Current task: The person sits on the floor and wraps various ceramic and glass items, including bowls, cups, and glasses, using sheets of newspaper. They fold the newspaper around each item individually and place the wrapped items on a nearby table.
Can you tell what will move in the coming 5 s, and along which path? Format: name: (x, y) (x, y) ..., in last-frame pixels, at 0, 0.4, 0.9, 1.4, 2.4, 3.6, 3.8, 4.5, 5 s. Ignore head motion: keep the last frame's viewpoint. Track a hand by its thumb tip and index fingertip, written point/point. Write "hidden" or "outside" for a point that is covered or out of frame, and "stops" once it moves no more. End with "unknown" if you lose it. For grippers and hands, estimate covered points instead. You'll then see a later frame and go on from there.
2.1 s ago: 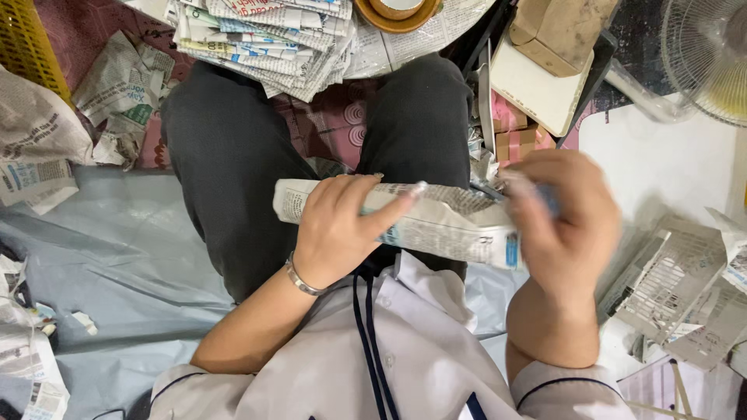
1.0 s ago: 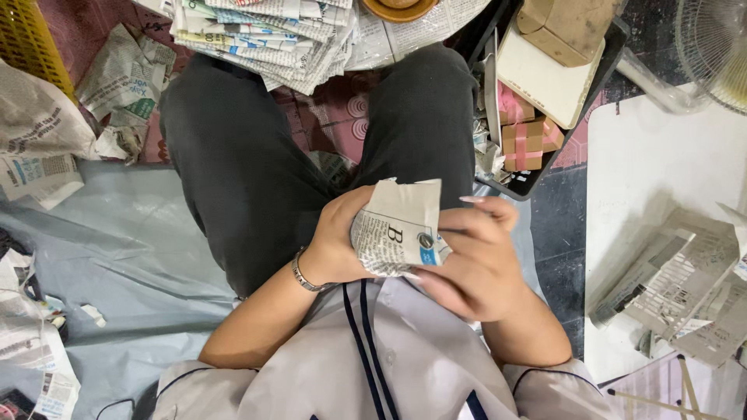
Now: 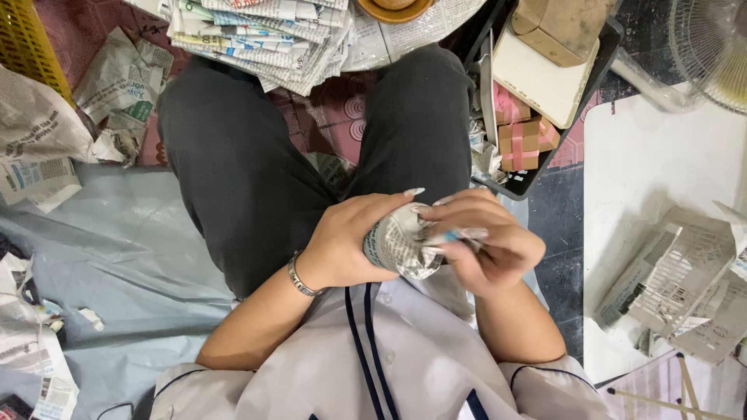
newspaper-wrapped cylindrical glass with blue print: (403, 239) (380, 226) (353, 207) (354, 203) (357, 242) (375, 278) (378, 265) (396, 270) (386, 259)
left hand: (407, 265)/(408, 195) (403, 241)/(398, 186) (388, 219)/(384, 164) (393, 212)/(423, 175) (390, 242)/(374, 205) (383, 242)/(377, 168) (395, 225)/(409, 211) (389, 300)/(403, 246) (392, 290)/(403, 249)
right hand: (440, 249)/(472, 233) (402, 287)/(411, 222) (392, 251)/(402, 210) (404, 244)/(419, 216) (366, 310)/(372, 210) (418, 195)/(385, 194) (420, 192)/(398, 186) (397, 289)/(395, 218) (376, 261)/(365, 247)

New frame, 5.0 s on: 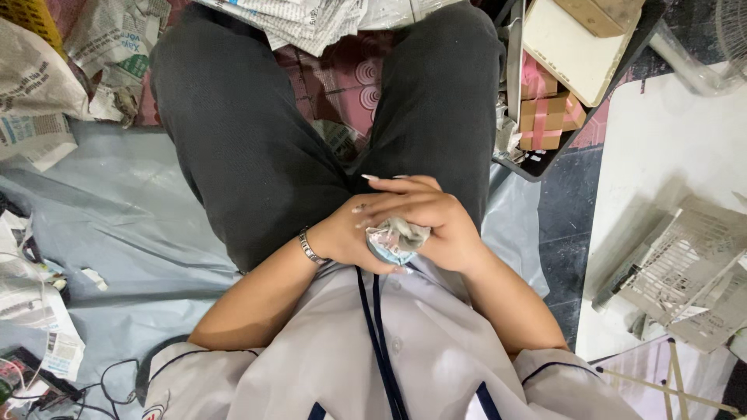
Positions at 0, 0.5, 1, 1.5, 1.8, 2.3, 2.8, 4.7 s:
newspaper-wrapped cylindrical glass with blue print: (397, 239) (405, 232) (412, 225) (419, 218) (411, 238) (427, 267) (441, 265) outside
left hand: (400, 271)/(413, 229) (403, 256)/(412, 218) (401, 247)/(415, 213) (358, 234)/(341, 160) (424, 260)/(405, 175) (430, 283)/(447, 232) (428, 278)/(455, 224) unknown
right hand: (388, 242)/(376, 226) (376, 257)/(355, 224) (362, 249)/(347, 224) (461, 166)/(444, 178) (444, 161)/(425, 172) (428, 207)/(406, 199) (458, 246)/(426, 182) outside

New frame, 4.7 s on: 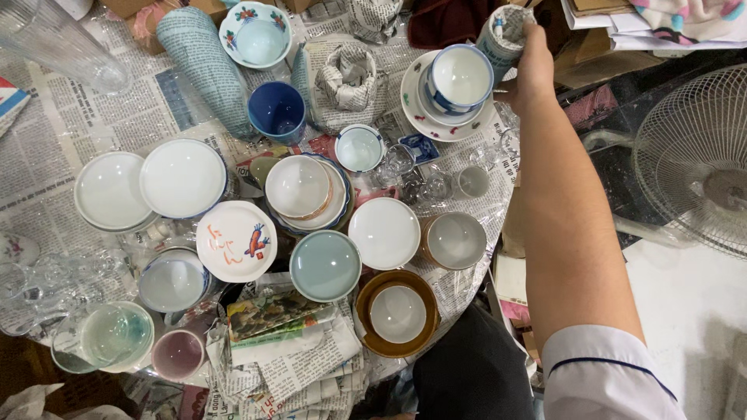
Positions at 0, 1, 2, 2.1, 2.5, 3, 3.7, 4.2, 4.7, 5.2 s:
newspaper-wrapped cylindrical glass with blue print: (504, 40) (470, 90) (470, 90) (470, 90) (470, 90) hidden hidden hidden hidden hidden
newspaper sheet with green photo and red headline: (278, 322) (278, 322) (312, 349) (313, 339) (315, 315) (396, 367) outside outside outside outside
right hand: (533, 24)/(515, 32) (430, 295)/(429, 274) (342, 310)/(343, 304) (348, 301)/(348, 296) (378, 303)/(378, 321) outside/(402, 375) outside outside outside outside

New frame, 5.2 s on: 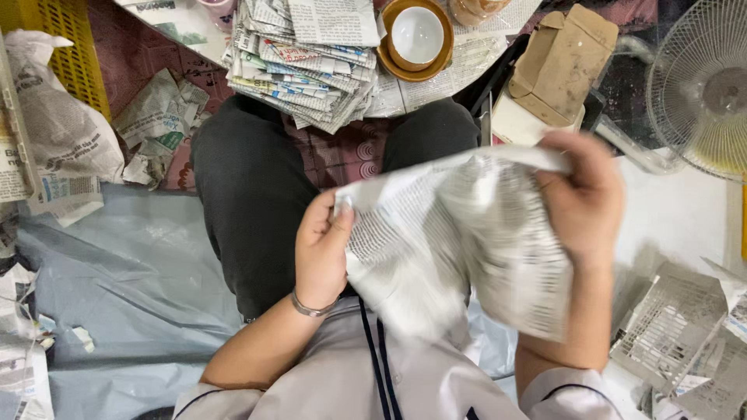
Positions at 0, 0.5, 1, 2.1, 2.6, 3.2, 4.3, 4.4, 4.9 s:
newspaper sheet with green photo and red headline: (455, 239) (430, 217) (448, 229) (442, 232) (436, 233) (453, 233) (443, 235) (443, 235) (437, 233)
left hand: (347, 208)/(356, 194) (384, 200)/(406, 172) (452, 286)/(485, 233) (472, 276)/(491, 225) (473, 277)/(495, 225) (471, 279)/(493, 227) (475, 280)/(496, 231) stops
right hand: (534, 175)/(544, 144) (495, 177)/(506, 144) (499, 191)/(508, 160) (435, 11)/outside outside outside (444, 6)/outside (442, 4)/outside outside

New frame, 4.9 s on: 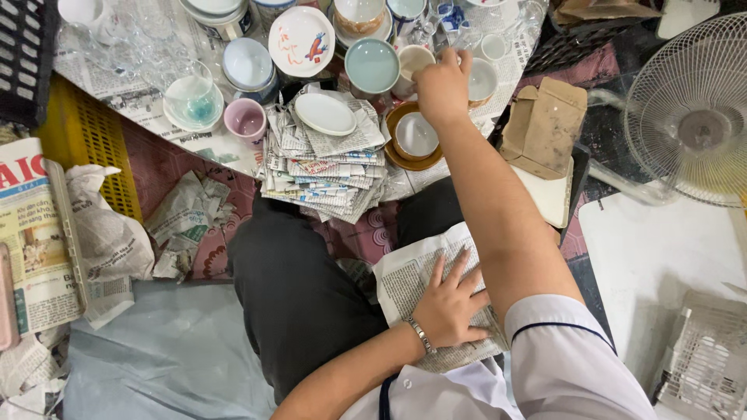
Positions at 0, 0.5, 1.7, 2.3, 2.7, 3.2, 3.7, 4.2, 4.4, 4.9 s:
newspaper sheet with green photo and red headline: (441, 296) (449, 292) (441, 257) (450, 277) (458, 259) (458, 264) (467, 288) (472, 300) (472, 300) (457, 302)
left hand: (487, 337)/(496, 291) (482, 333)/(493, 280) (431, 326)/(453, 318) (463, 318)/(468, 291) (463, 281)/(463, 264) (451, 265)/(453, 245) (464, 353)/(457, 290) (449, 346)/(452, 298) (460, 345)/(460, 285) (437, 267)/(424, 260)
right hand: (418, 90)/(419, 85) (470, 118)/(477, 116) (465, 331)/(461, 323) (504, 316)/(506, 295) (454, 326)/(460, 308) (468, 299)/(470, 254) (478, 334)/(467, 281) (469, 349)/(473, 293) (470, 345)/(475, 290) (478, 336)/(474, 286)

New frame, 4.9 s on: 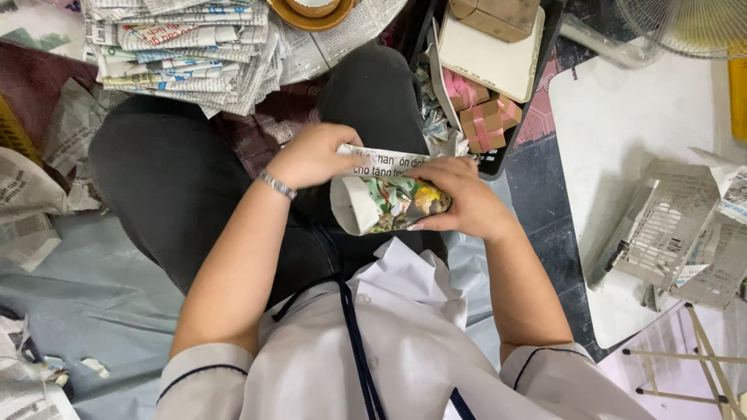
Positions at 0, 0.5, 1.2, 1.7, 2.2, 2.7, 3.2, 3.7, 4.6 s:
newspaper sheet with green photo and red headline: (394, 196) (399, 178) (399, 139) (350, 179) (384, 311) (382, 306) (361, 290) (345, 271) (340, 248)
left hand: (371, 159)/(358, 152) (362, 147)/(349, 163) (398, 213)/(367, 156) (376, 261)/(356, 177) (368, 306)/(359, 242) (367, 335)/(393, 264) (355, 316)/(371, 245) (361, 292)/(344, 208) (369, 260)/(334, 204)
right hand: (416, 229)/(412, 175) (422, 193)/(426, 166) (386, 184)/(417, 135) (368, 239)/(379, 171) (408, 275)/(370, 224) (390, 303)/(331, 257) (357, 284)/(338, 261) (349, 359)/(331, 242) (361, 275)/(332, 223)

